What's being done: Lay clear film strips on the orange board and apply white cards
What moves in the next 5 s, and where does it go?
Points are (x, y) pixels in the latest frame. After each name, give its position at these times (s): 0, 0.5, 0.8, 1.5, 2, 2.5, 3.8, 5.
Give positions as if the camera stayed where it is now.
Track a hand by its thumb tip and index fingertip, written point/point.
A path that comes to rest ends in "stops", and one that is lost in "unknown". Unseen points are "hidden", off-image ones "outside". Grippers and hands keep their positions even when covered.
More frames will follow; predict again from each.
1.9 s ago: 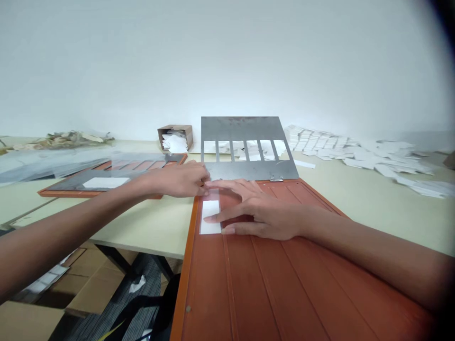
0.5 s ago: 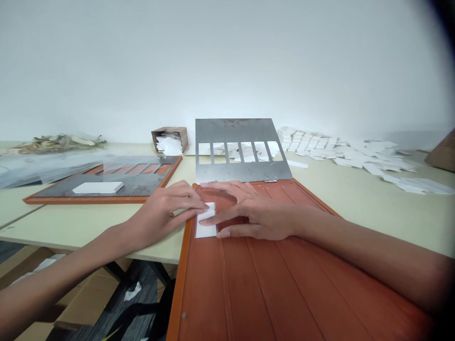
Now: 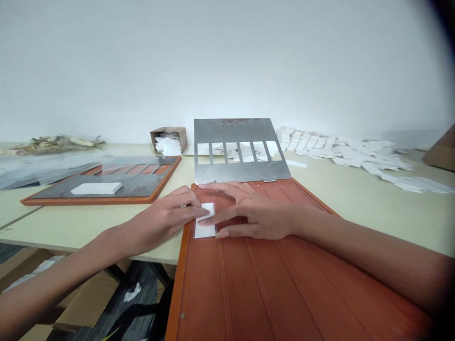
left hand: (192, 214)/(211, 218) (192, 214)/(211, 220) (194, 213)/(214, 218) (194, 207)/(202, 216) (202, 219)/(188, 235) (196, 258)/(196, 255) (195, 255)/(201, 260) (174, 217)/(186, 202)
right hand: (223, 240)/(206, 231) (223, 239)/(206, 232) (223, 239)/(200, 231) (223, 239)/(203, 231) (225, 238)/(200, 228) (223, 220)/(204, 219) (220, 209)/(208, 218) (205, 234)/(211, 205)

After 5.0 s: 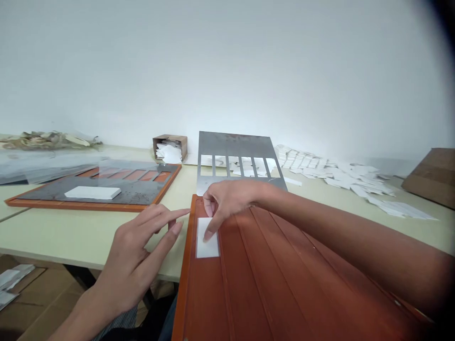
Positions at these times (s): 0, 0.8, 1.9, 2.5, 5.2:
white card in clear film: (208, 237) (207, 237) (191, 217) (194, 214) hidden
left hand: (179, 229)/(192, 213) (174, 218)/(181, 212) (176, 220)/(171, 235) (174, 218)/(167, 239) (114, 171)/(116, 161)
right hand: (209, 248)/(214, 218) (207, 244)/(214, 222) (201, 215)/(214, 224) (210, 206)/(217, 219) unknown

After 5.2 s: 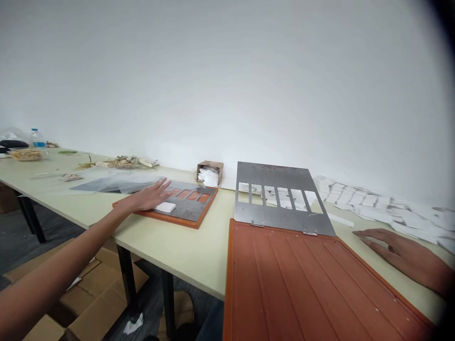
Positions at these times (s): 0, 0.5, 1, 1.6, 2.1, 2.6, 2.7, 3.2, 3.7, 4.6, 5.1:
clear film sheet: (146, 182) (146, 182) (146, 167) (146, 148) (289, 144) (295, 197) (289, 199) (288, 198) (291, 205) (288, 206) (298, 215)

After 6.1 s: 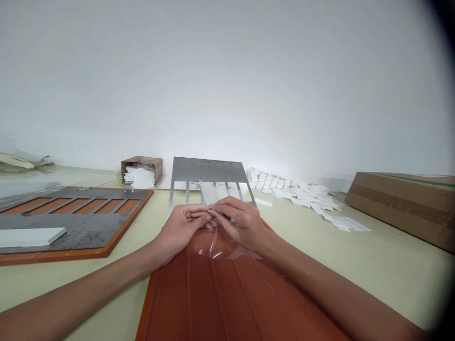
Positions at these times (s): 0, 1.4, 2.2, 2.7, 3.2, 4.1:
clear film sheet: (224, 223) (264, 197) (306, 212) (306, 213) (289, 197) (204, 221)
clear film sheet: hidden (223, 227) (203, 205) outside (80, 186) (72, 195)
left hand: (216, 215)/(218, 219) (215, 214)/(215, 214) (173, 179)/(169, 186) (57, 89)/(75, 111) (119, 180)/(110, 180) (190, 193)/(189, 210)
right hand: (216, 211)/(211, 216) (287, 178)/(285, 179) (323, 188)/(321, 191) (313, 186)/(313, 187) (287, 181)/(289, 185) (218, 178)/(223, 190)

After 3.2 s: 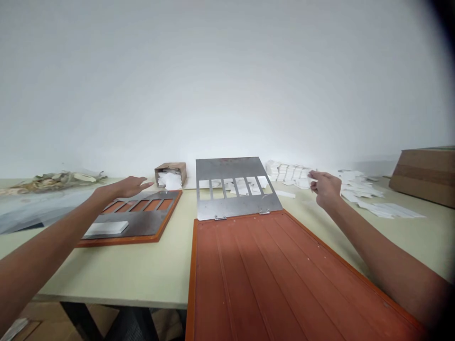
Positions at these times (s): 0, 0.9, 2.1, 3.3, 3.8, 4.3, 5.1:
clear film sheet: (313, 187) (229, 212) (231, 215) (272, 178) (258, 191) (256, 192) (253, 200)
clear film strip: hidden hidden hidden (197, 189) (204, 252) (210, 235) (221, 250)
left hand: (156, 186)/(149, 186) (214, 189)/(216, 203) (213, 189)/(216, 198) (193, 173)/(197, 178) (222, 212)/(215, 223) (215, 203)/(209, 216) unknown
right hand: (309, 171)/(311, 174) (236, 175)/(242, 185) (239, 185)/(242, 195) (279, 161)/(279, 166) (264, 174)/(262, 181) (261, 176)/(258, 184) (256, 181)/(254, 191)

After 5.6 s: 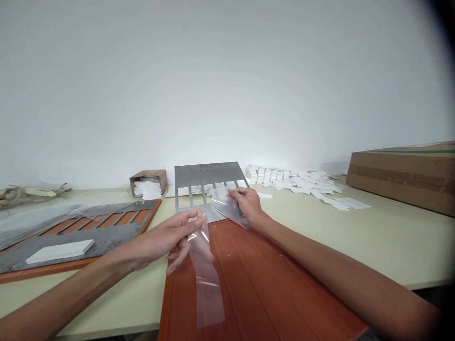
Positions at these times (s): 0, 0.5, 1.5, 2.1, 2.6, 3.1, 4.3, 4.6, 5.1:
clear film sheet: (227, 204) (223, 206) (224, 206) (225, 206) (225, 205) (220, 200) (238, 193) (236, 197) (235, 199)
clear film strip: (206, 270) (186, 246) (187, 281) (189, 290) (189, 283) stops
clear film strip: hidden hidden hidden hidden hidden hidden (156, 272) (247, 330) (216, 280)
left hand: (208, 216)/(203, 231) (194, 213)/(191, 210) (178, 264)/(190, 241) (184, 261)/(190, 234) (184, 256)/(195, 237) (203, 197)/(204, 189) (197, 207)/(184, 231) (259, 302)/(228, 328) (214, 228)/(208, 231)
right hand: (229, 188)/(230, 198) (226, 191)/(228, 202) (228, 190)/(228, 200) (228, 191)/(229, 202) (228, 190)/(229, 201) (221, 188)/(224, 198) (249, 177)/(249, 186) (246, 179)/(246, 189) (243, 182)/(243, 192)

